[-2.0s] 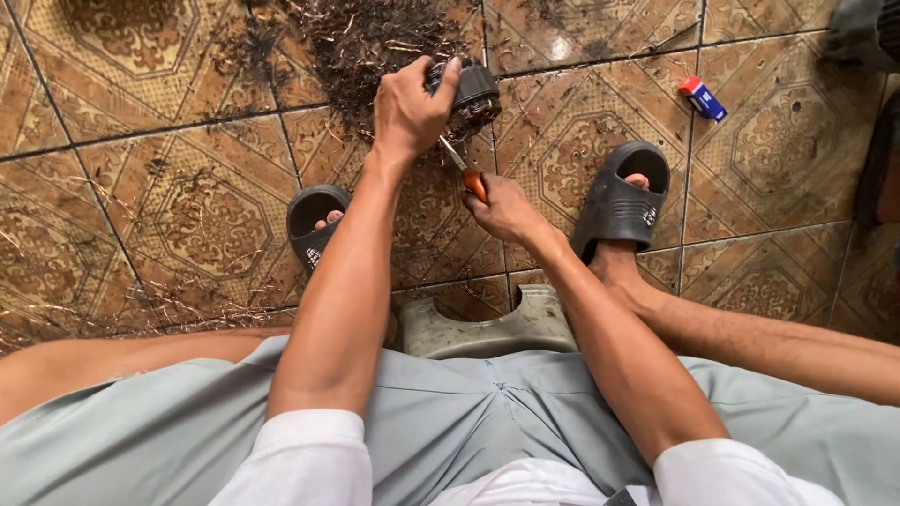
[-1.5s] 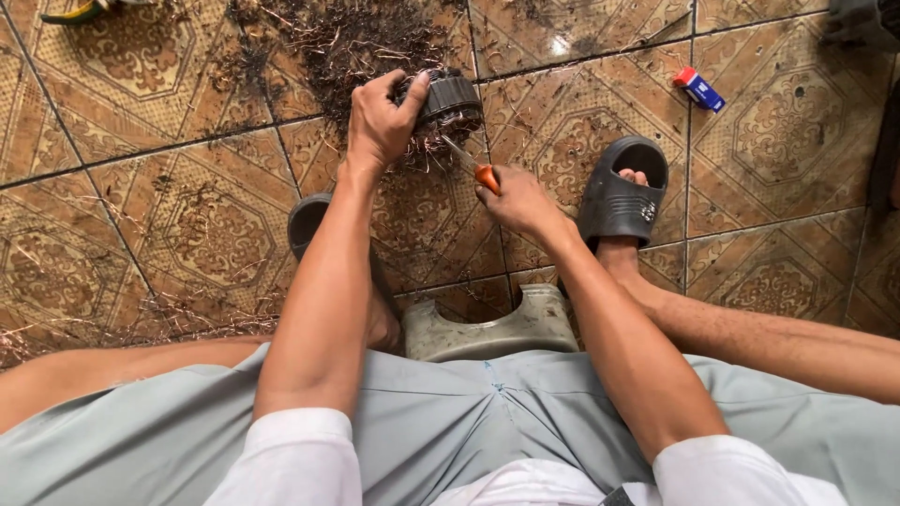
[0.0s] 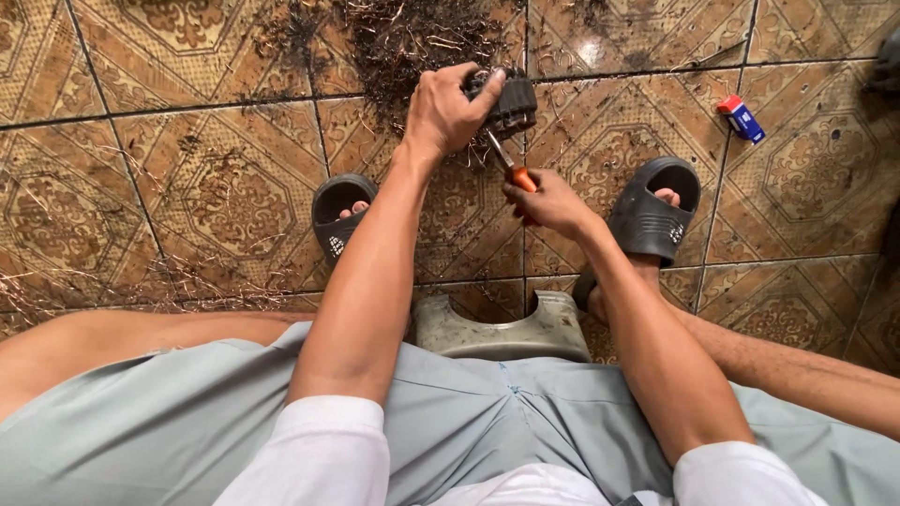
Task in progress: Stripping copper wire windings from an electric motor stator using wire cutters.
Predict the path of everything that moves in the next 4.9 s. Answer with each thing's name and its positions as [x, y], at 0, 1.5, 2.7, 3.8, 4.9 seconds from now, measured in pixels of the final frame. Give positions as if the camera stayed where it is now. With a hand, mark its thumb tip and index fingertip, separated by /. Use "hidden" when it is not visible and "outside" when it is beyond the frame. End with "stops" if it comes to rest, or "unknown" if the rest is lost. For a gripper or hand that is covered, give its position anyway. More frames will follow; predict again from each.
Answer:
orange-handled wire cutters: [516, 173] [534, 159] [500, 170] [511, 159] [509, 150]
left hand: [499, 75]/[473, 60] [490, 58]/[469, 51] [503, 71]/[479, 99] [498, 66]/[473, 56] [503, 55]/[479, 53]
right hand: [506, 186]/[507, 192] [530, 177]/[544, 177] [508, 160]/[490, 168] [497, 164]/[501, 176] [532, 176]/[522, 160]

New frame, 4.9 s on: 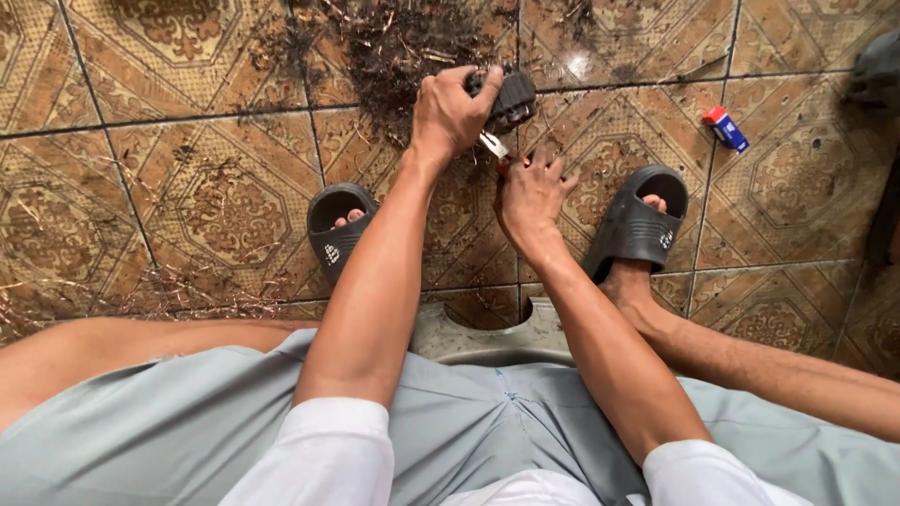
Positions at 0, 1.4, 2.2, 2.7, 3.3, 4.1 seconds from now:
dark motor stator with copper windings: [506, 98] [498, 88] [498, 85] [492, 92] [507, 109] [522, 130]
orange-handled wire cutters: [503, 160] [505, 169] [496, 161] [488, 168] [483, 172] hidden
left hand: [497, 69]/[473, 67] [480, 59]/[460, 60] [483, 55]/[473, 99] [473, 63]/[461, 104] [500, 79]/[474, 119] [524, 112]/[491, 97]
right hand: [526, 185]/[516, 170] [497, 178]/[496, 174] [499, 184]/[513, 162] [494, 152]/[486, 170] [474, 188]/[484, 197] [560, 250]/[575, 214]

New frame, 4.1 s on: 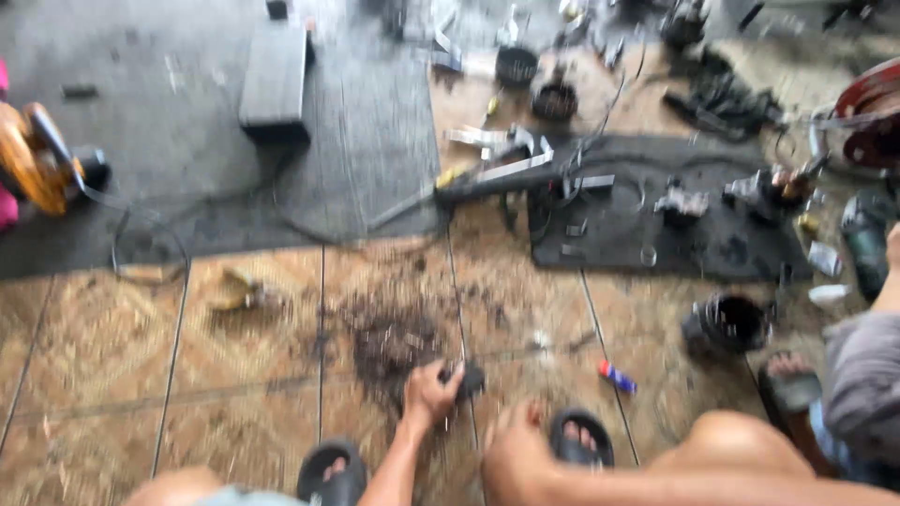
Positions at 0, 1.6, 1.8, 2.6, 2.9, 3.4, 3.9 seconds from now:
dark motor stator with copper windings: [465, 381] [463, 378] [464, 372] [461, 377] [457, 359] [460, 366] [460, 370]
orange-handled wire cutters: hidden hidden [510, 433] [516, 443] [528, 423] [561, 444] [534, 446]
left hand: [462, 368]/[444, 361] [457, 367]/[438, 361] [458, 362]/[449, 375] [452, 365]/[434, 359] [451, 355]/[437, 346] [451, 347]/[435, 346] [457, 350]/[453, 361]

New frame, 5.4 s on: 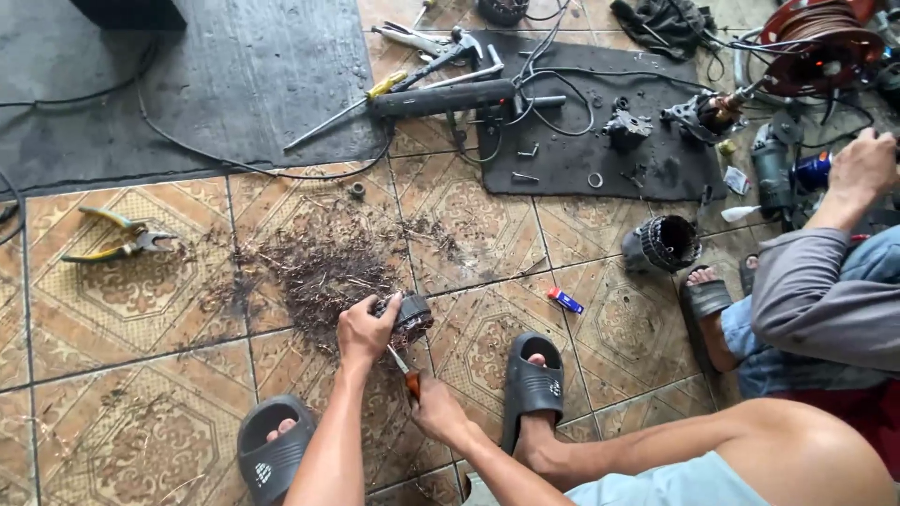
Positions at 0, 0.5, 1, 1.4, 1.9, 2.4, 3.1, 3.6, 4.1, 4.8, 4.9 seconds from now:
orange-handled wire cutters: [411, 379] [411, 379] [433, 368] [450, 369] [416, 371] [424, 378] [416, 366] [417, 356] [418, 370] [438, 384] [436, 376]
left hand: [397, 294]/[371, 294] [395, 297]/[371, 296] [397, 298]/[384, 308] [394, 296]/[380, 320] [392, 297]/[378, 321] [391, 300]/[379, 326] [392, 302]/[376, 326] [396, 298]/[377, 294] [400, 291]/[381, 297] [400, 288]/[378, 286] [401, 288]/[379, 285]
right hand: [419, 396]/[409, 388] [421, 395]/[410, 385] [428, 385]/[435, 377] [444, 382]/[449, 381] [417, 393]/[418, 377] [424, 356]/[420, 374] [414, 342]/[429, 363] [411, 362]/[410, 379] [413, 366]/[412, 380] [432, 392]/[453, 399] [432, 384]/[442, 394]

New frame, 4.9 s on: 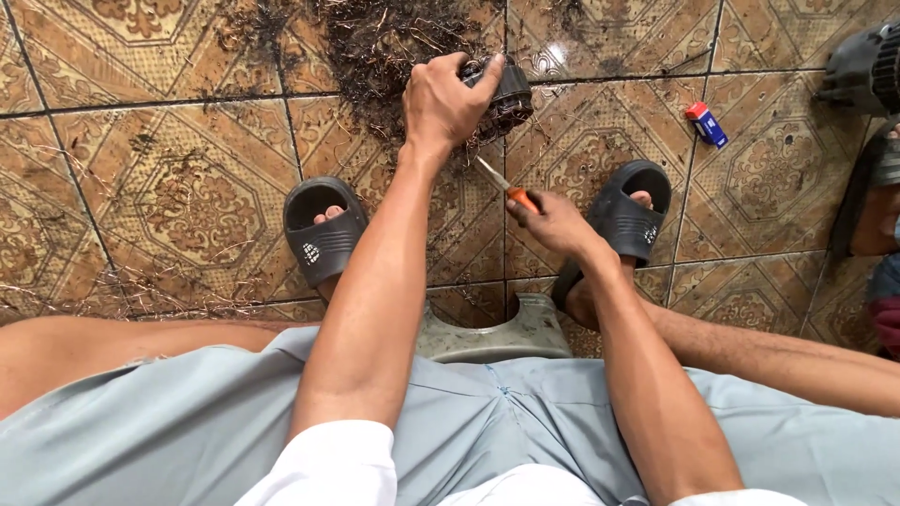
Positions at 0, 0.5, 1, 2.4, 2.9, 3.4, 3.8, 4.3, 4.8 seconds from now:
dark motor stator with copper windings: [501, 93] [491, 99] [498, 100] [494, 109] [499, 103] [720, 158] [798, 243] [501, 107] [493, 105]
orange-handled wire cutters: [515, 194] [519, 192] [491, 187] [402, 225] [485, 263] [583, 307] [675, 348] [510, 102] [529, 188]
left hand: [498, 59]/[461, 52] [481, 63]/[446, 55] [504, 56]/[466, 72] [485, 64]/[444, 64] [491, 58]/[446, 54] [482, 52]/[446, 51] [607, 74]/[574, 68] [486, 93]/[446, 80] [479, 65]/[460, 93]
right hand: [508, 203]/[517, 216] [520, 189]/[516, 203] [495, 198]/[502, 195] [429, 257]/[418, 234] unknown

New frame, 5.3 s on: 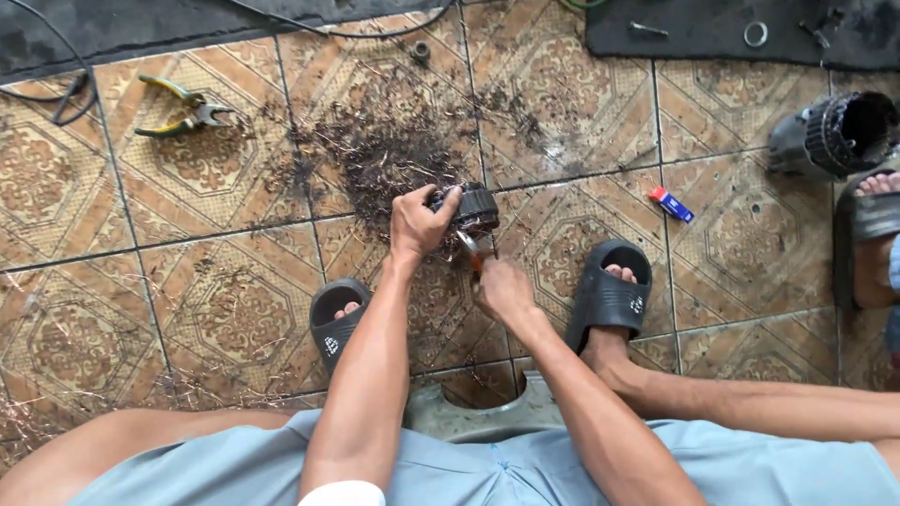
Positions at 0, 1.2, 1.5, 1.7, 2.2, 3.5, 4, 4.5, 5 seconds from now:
orange-handled wire cutters: [477, 259] [495, 271] [484, 264] [478, 249] [484, 269] [489, 282] stops
left hand: [458, 194]/[445, 211] [468, 189]/[454, 206] [469, 190]/[455, 206] [465, 183]/[449, 198] [463, 175]/[455, 198] [468, 189]/[453, 201] [458, 206]/[443, 223] [455, 201]/[442, 194] [460, 208]/[442, 194]
right hand: [482, 284]/[490, 274] [490, 260]/[485, 265] [478, 250]/[472, 260] [470, 257]/[471, 265] [481, 284]/[480, 274] [485, 300]/[491, 303] [491, 285]/[490, 291] [486, 276]/[490, 280] [490, 275]/[482, 283]

